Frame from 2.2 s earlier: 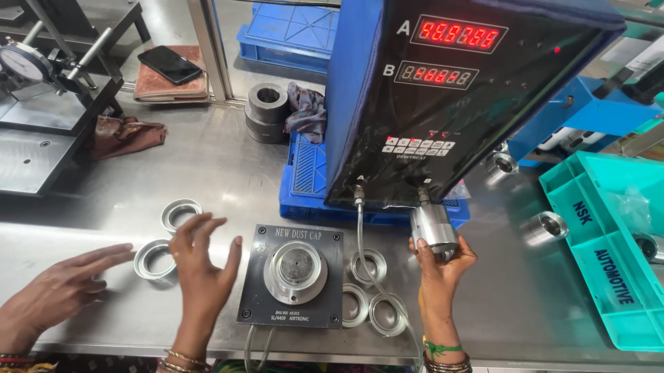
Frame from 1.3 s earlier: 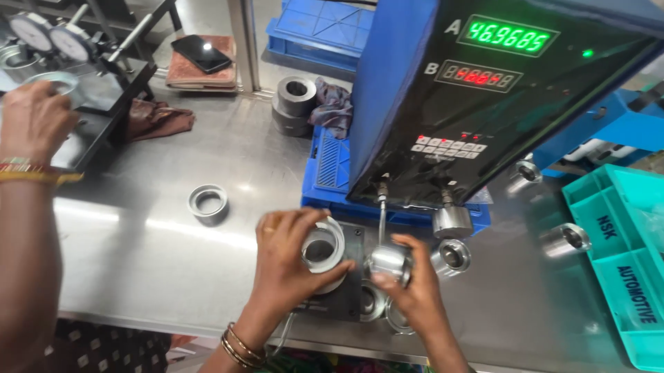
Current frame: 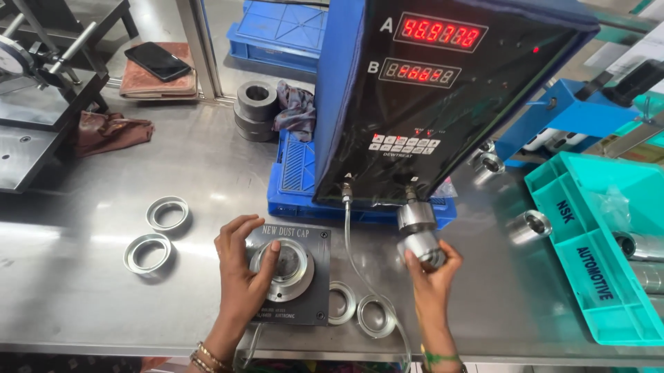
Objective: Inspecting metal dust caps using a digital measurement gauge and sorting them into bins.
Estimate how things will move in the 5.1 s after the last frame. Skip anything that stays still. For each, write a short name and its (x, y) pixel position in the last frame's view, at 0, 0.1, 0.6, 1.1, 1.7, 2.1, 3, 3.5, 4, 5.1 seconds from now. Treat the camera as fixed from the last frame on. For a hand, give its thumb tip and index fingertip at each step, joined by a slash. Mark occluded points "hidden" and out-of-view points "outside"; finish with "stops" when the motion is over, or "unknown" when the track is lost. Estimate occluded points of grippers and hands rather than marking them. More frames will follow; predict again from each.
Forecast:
steel dust cap: (280, 262) (280, 264) (280, 261) (260, 239) (122, 245) stops
steel dust cap: (422, 250) (422, 235) (420, 226) (339, 268) (292, 261) (279, 261) (291, 268) (186, 253) (158, 236) (158, 236)
steel dust cap: (376, 316) (376, 316) (376, 316) (376, 316) (376, 316) (415, 265) (408, 270) (280, 266) (281, 263) (281, 259)
steel dust cap: (339, 303) (339, 303) (339, 303) (339, 303) (339, 303) (339, 303) (339, 303) (348, 302) (353, 301) (412, 223)
left hand: (278, 245)/(263, 220) (278, 245)/(264, 222) (296, 262)/(273, 229) (305, 261)/(261, 204) (180, 242)/(151, 220) (285, 248)/(268, 219) (313, 291)/(294, 239) (222, 260)/(184, 233) (228, 231)/(210, 208) (296, 264)/(275, 229)
right hand: (410, 256)/(439, 243) (408, 240)/(439, 235) (453, 225)/(414, 217) (318, 288)/(338, 241) (401, 322)/(391, 282) (393, 279)/(410, 256) (431, 256)/(401, 250) (268, 296)/(288, 235) (362, 334)/(357, 297) (437, 220)/(410, 216)

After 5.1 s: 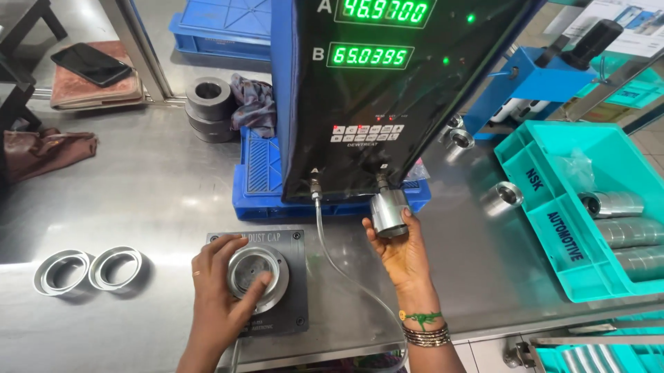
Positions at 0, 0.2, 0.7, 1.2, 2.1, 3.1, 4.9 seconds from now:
steel dust cap: (254, 274) (267, 270) (145, 260) (145, 268) (113, 257) stops
steel dust cap: (390, 214) (385, 255) (233, 278) (256, 275) (258, 277) (266, 278) hidden
steel dust cap: (403, 240) (403, 240) (403, 240) (403, 240) (401, 221) (400, 244) hidden
left hand: (271, 276)/(245, 243) (293, 292)/(262, 236) (181, 273)/(154, 245) (176, 278)/(145, 258) (267, 266)/(254, 245) (295, 301)/(263, 247) unknown
right hand: (413, 211)/(387, 209) (407, 243)/(399, 231) (235, 311)/(241, 250) (394, 264)/(408, 244) (383, 232)/(417, 221) (420, 231)/(394, 228) (428, 138)/(440, 121)

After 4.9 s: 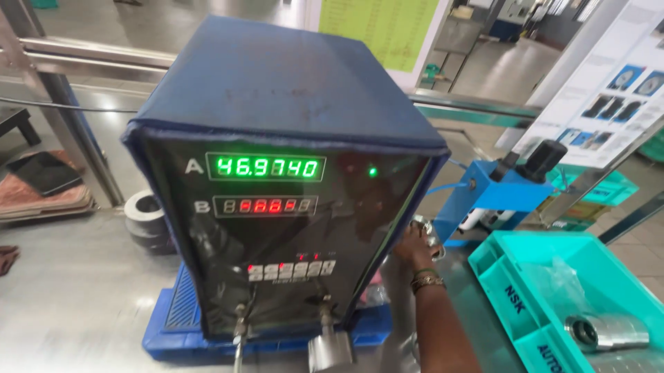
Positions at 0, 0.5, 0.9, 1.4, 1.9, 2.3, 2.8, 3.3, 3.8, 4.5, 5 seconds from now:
steel dust cap: hidden hidden hidden outside (342, 367) (339, 360) outside outside outside outside outside
steel dust cap: (432, 249) (472, 310) outside outside stops
steel dust cap: (420, 228) (439, 294) outside outside outside outside outside outside outside outside outside
right hand: (395, 240)/(407, 221) (432, 301)/(435, 278) outside/(425, 364) outside outside/(366, 363) (366, 359)/(330, 353) outside outside outside (364, 360)/(335, 349) outside

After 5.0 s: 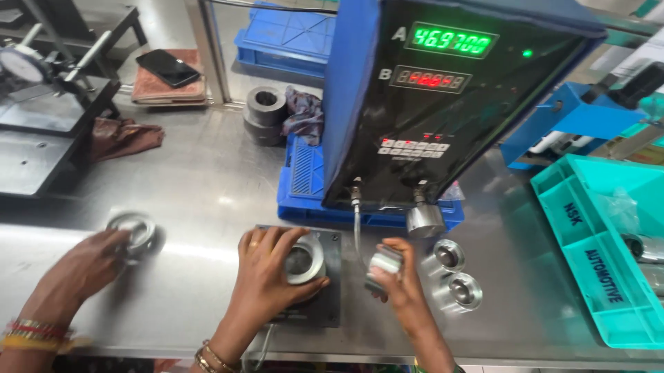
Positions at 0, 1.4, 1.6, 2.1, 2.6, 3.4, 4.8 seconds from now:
steel dust cap: (460, 292) (432, 239) (427, 234) (409, 281) (299, 269) (299, 265) (201, 272)
steel dust cap: (301, 260) (142, 256) (142, 256) (142, 256) (142, 256) hidden hidden
steel dust cap: (446, 255) (446, 255) (446, 255) (446, 255) (446, 255) (432, 242) (292, 272)
steel dust cap: (384, 269) (301, 267) (297, 267) (304, 267) (203, 255) (98, 220) (98, 220)
left hand: (326, 282)/(306, 228) (299, 253)/(290, 232) (298, 253)/(290, 233) (325, 293)/(308, 239) (237, 265)/(205, 234) (304, 247)/(284, 218) (230, 281)/(199, 251)
right hand: (385, 267)/(392, 242) (421, 243)/(449, 237) (449, 232)/(424, 228) (417, 271)/(411, 257) (301, 287)/(322, 239) (420, 254)/(447, 242) (293, 300)/(310, 241)

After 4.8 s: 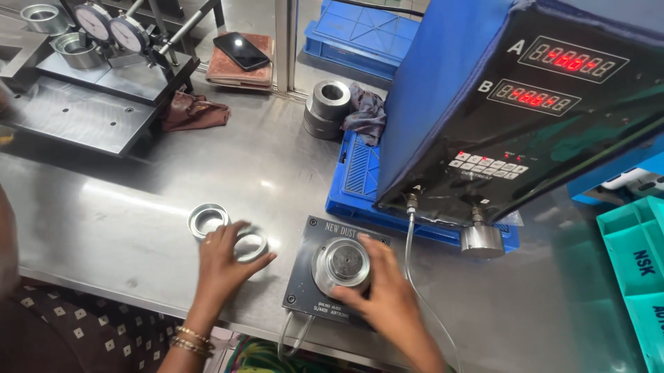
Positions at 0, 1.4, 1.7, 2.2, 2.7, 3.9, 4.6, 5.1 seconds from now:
steel dust cap: (249, 245) (199, 208) stops
steel dust cap: (343, 262) (348, 265) (354, 265) (353, 262) (252, 223) hidden hidden hidden
steel dust cap: hidden hidden hidden hidden hidden (480, 319) (460, 284) (454, 272)
steel dust cap: hidden hidden hidden hidden hidden outside (651, 293) (470, 340)
left hand: (274, 258)/(250, 224) (352, 255)/(345, 237) (373, 294)/(354, 230) (369, 296)/(363, 234) (275, 236)/(253, 202) (342, 258)/(334, 234) (483, 350)/(493, 319) (482, 317)/(479, 289)

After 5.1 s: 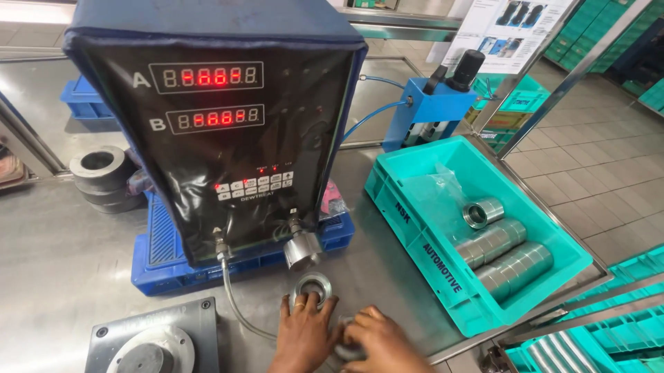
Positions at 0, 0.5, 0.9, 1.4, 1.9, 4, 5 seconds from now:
steel dust cap: (311, 290) (308, 294) (306, 294) (290, 294) (283, 299) stops
steel dust cap: (351, 347) (332, 325) (332, 325) (301, 350) outside outside outside
steel dust cap: (479, 214) (472, 217) (458, 213) (352, 295) (308, 330) stops
steel dust cap: hidden hidden hidden hidden (371, 302) (308, 261) outside
left hand: (343, 324)/(335, 296) (329, 320)/(327, 306) (316, 325)/(327, 306) (301, 345)/(307, 315) outside outside outside
right hand: (354, 348)/(357, 320) (468, 214)/(495, 198) (459, 201)/(475, 195) (338, 307)/(349, 282) (356, 309)/(361, 294) (321, 266)/(313, 261) outside/(115, 344)

